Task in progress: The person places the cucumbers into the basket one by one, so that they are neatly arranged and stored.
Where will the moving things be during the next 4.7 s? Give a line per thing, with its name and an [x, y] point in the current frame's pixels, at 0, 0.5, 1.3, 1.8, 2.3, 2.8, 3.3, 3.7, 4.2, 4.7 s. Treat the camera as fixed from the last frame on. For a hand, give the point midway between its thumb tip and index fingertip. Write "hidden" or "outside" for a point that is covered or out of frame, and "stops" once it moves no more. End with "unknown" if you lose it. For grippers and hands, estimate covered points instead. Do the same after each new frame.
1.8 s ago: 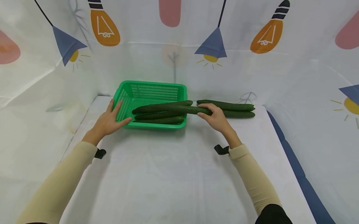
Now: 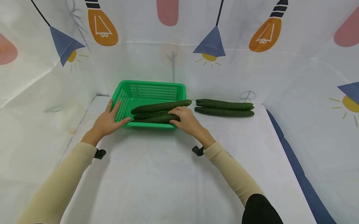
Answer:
right hand: [168, 118] [169, 117] [174, 119] [196, 108] [218, 103] [231, 102] [236, 105] [234, 105] [235, 105] [236, 103]

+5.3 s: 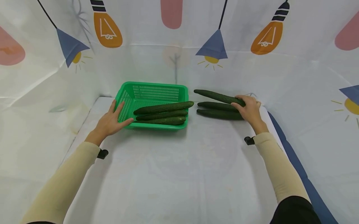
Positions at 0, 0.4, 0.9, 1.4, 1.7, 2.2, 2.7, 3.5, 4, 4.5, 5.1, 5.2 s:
green cucumber: [223, 98] [218, 93] [199, 93] [180, 101] [170, 108] [161, 113] [160, 115] [155, 110] [159, 115] stops
right hand: [236, 99] [232, 95] [213, 94] [195, 101] [185, 105] [174, 110] [171, 112] [168, 109] [167, 112] [168, 111] [181, 109] [186, 109]

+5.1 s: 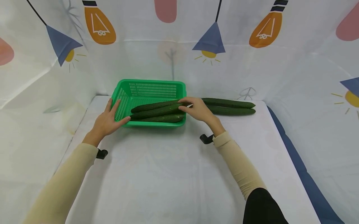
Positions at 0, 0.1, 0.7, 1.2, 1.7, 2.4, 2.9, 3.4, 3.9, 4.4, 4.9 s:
green cucumber: [225, 111] [225, 111] [225, 111] [225, 111] [224, 113] [224, 115] [224, 116] [222, 111] [217, 104] [206, 97] [190, 93]
right hand: [179, 106] [184, 106] [223, 106] [235, 111] [238, 115] [239, 118] [239, 119] [237, 115] [233, 108] [223, 100] [209, 95]

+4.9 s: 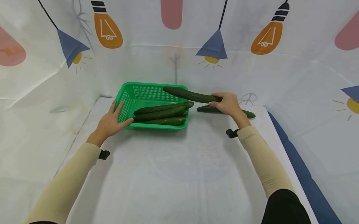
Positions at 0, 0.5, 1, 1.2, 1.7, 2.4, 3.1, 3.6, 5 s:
green cucumber: [194, 96] [181, 94] [172, 94] [169, 94] [169, 101] stops
right hand: [211, 99] [198, 96] [188, 93] [186, 94] [182, 97] [182, 98] [186, 96] [183, 97] [224, 105]

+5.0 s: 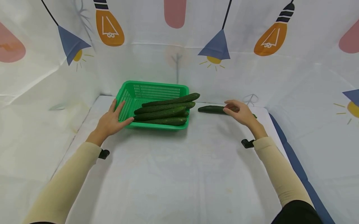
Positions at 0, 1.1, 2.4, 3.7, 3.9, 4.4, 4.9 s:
right hand: [226, 106] [227, 125] [228, 129] [240, 129] [242, 128] [246, 127] [248, 126]

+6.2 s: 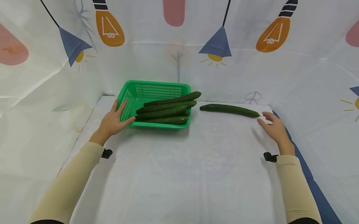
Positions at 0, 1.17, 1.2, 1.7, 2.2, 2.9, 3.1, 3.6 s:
right hand: [264, 116] [263, 112] [263, 112] [262, 111] [260, 110] [255, 109] stops

